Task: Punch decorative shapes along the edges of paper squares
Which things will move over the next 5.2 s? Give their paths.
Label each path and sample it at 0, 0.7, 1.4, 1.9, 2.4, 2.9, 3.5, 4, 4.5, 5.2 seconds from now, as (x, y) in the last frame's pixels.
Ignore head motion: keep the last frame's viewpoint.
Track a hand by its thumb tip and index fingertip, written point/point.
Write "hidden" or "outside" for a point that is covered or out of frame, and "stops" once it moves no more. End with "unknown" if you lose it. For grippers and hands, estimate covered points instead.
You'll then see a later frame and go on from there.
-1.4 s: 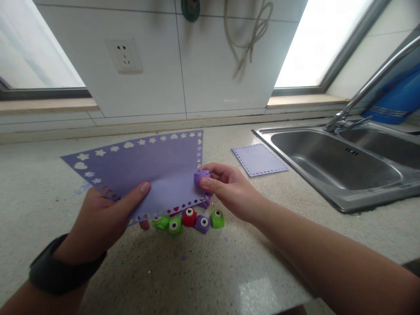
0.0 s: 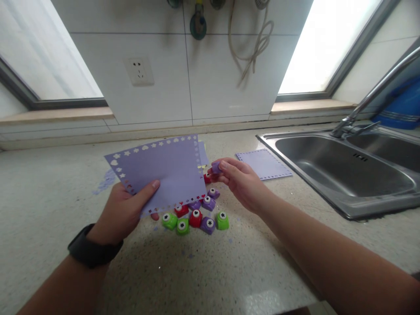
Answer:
purple paper square with punched border: (164, 173) (163, 167) (169, 169) (167, 166) (180, 179) (182, 169) (178, 173) (161, 159) (162, 157) (166, 157)
purple craft punch: (216, 167) (216, 183) (215, 184) (213, 186) hidden hidden hidden hidden hidden (213, 181)
purple craft punch: (208, 203) (208, 203) (208, 203) (208, 203) (208, 203) (208, 203) (208, 203) (208, 203) (208, 202) (214, 167)
left hand: (162, 184)/(159, 180) (158, 180)/(159, 173) (159, 179)/(159, 170) (153, 175)/(154, 169) (163, 185)/(166, 177) (160, 183)/(163, 181) (176, 199)/(164, 219) (165, 182)/(160, 204) (169, 178)/(166, 196) (180, 182)/(183, 191)
right hand: (219, 162)/(213, 168) (211, 180)/(214, 186) (211, 180)/(215, 182) (212, 172)/(213, 178) (211, 170)/(214, 182) (216, 163)/(216, 175) (214, 165)/(214, 177) (211, 183)/(210, 185) (211, 208)/(206, 202) (221, 161)/(219, 162)

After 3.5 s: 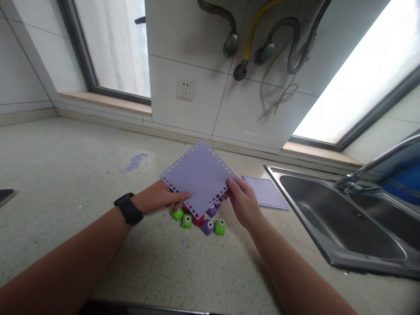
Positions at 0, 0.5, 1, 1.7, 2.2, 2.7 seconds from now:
purple paper square with punched border: (199, 176) (188, 161) (189, 160) (191, 161) stops
purple craft punch: (211, 209) (211, 209) (212, 208) (227, 180) (226, 183) (221, 189)
left hand: (193, 196)/(179, 209) (186, 180)/(176, 196) (189, 178)/(182, 191) (196, 184)/(196, 192) (198, 186)/(195, 196) (201, 189)/(197, 196)
right hand: (228, 179)/(225, 189) (220, 193)/(217, 194) (213, 214)/(210, 207) (235, 177)/(233, 178) (226, 186)/(227, 180) (219, 192)/(220, 183)

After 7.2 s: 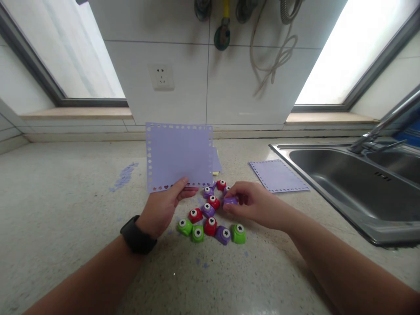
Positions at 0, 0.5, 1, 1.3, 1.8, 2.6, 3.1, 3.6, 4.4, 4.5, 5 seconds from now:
purple craft punch: (230, 203) (229, 212) (227, 215) stops
red craft punch: (221, 185) (221, 185) (221, 185) (221, 185) (221, 185) (221, 185) (228, 184) (240, 188) (235, 176) (234, 176) (235, 180)
left hand: (189, 179)/(190, 180) (187, 178)/(188, 178) (189, 178)/(192, 184) (188, 180)/(192, 186) (189, 179)/(192, 186) (190, 179)/(189, 180) (193, 181)/(194, 190) (194, 183)/(194, 191) (200, 190)/(199, 189) (200, 194)/(201, 190) (203, 188)/(201, 193)
right hand: (225, 206)/(225, 205) (225, 217)/(229, 208) (224, 216)/(231, 200) (226, 203)/(233, 199) (233, 193)/(229, 193) (235, 184)/(229, 180) (236, 182)/(227, 182) (237, 190)/(235, 185) (238, 179)/(235, 170) (237, 181)/(236, 172) (237, 187)/(238, 175)

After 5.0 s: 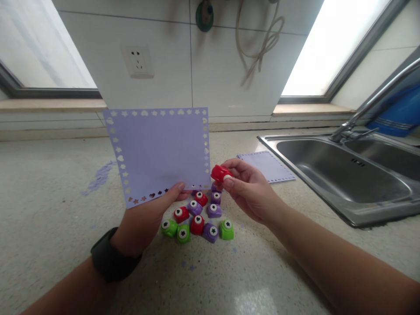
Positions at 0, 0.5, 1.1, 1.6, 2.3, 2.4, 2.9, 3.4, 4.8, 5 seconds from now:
purple paper square with punched border: (162, 153) (158, 152) (161, 154) (161, 160) (152, 150) (151, 149) (143, 146) (160, 155) (170, 180) (169, 182)
red craft punch: (220, 174) (220, 175) (232, 167) (231, 175) (219, 182) stops
red craft punch: (181, 214) (181, 214) (181, 214) (181, 214) (181, 214) (181, 214) (181, 217) (224, 158) (269, 170) (266, 171)
right hand: (222, 181)/(224, 168) (221, 182)/(217, 163) (230, 181)/(236, 158) (226, 196)/(241, 169) (216, 177)/(216, 181) (214, 177)/(212, 176) (177, 217)/(180, 214) (227, 157)/(231, 156) (256, 194)/(303, 152) (255, 196)/(298, 153)

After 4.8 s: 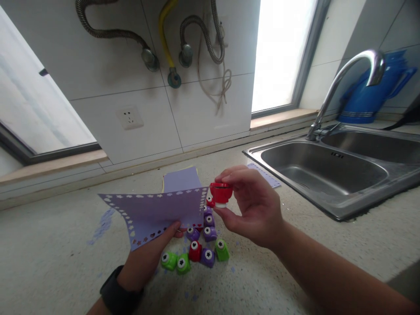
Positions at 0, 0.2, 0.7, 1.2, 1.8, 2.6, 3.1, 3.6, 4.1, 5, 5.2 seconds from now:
purple paper square with punched border: (163, 213) (162, 215) (163, 210) (163, 199) (158, 193) stops
red craft punch: (221, 193) (220, 195) (212, 194) (203, 204) (197, 211) (198, 213) (199, 215) stops
right hand: (217, 213)/(225, 182) (216, 215)/(224, 183) (209, 215)/(212, 184) (200, 218)/(201, 198) (195, 222)/(194, 209) (193, 225)/(195, 211) (194, 231)/(199, 212) (193, 230)/(199, 212) (193, 231)/(200, 212) (192, 231)/(204, 212) (193, 232)/(205, 212)

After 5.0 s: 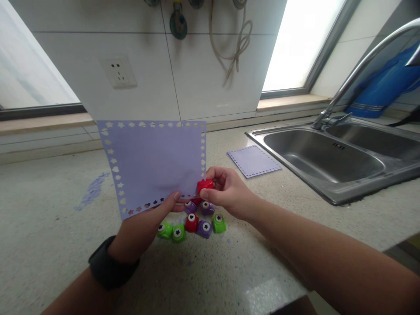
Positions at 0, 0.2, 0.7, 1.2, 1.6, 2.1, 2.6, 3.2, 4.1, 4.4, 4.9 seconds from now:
purple paper square with punched border: (157, 164) (157, 164) (156, 163) (154, 163) (154, 163) (154, 163) (153, 164) (153, 162) (153, 159) (156, 157) (169, 164)
red craft punch: (205, 187) (205, 188) (206, 189) (205, 189) (206, 190) (205, 190) (206, 191) (205, 190) (214, 169) (217, 176) (216, 178)
left hand: (180, 193)/(181, 201) (182, 194)/(183, 202) (178, 193)/(180, 201) (180, 192)/(183, 201) (180, 192)/(183, 200) (181, 190)/(182, 201) (181, 192)/(182, 203) (179, 192)/(183, 202) (165, 179)/(169, 178) (165, 179)/(167, 185) (162, 181)/(165, 183)
right hand: (196, 203)/(208, 185) (196, 204)/(209, 185) (197, 205)/(208, 186) (196, 205)/(208, 185) (196, 204)/(208, 186) (197, 206)/(209, 187) (198, 212)/(211, 189) (197, 207)/(207, 186) (210, 170)/(211, 170) (212, 173)/(213, 178) (214, 168)/(214, 173)

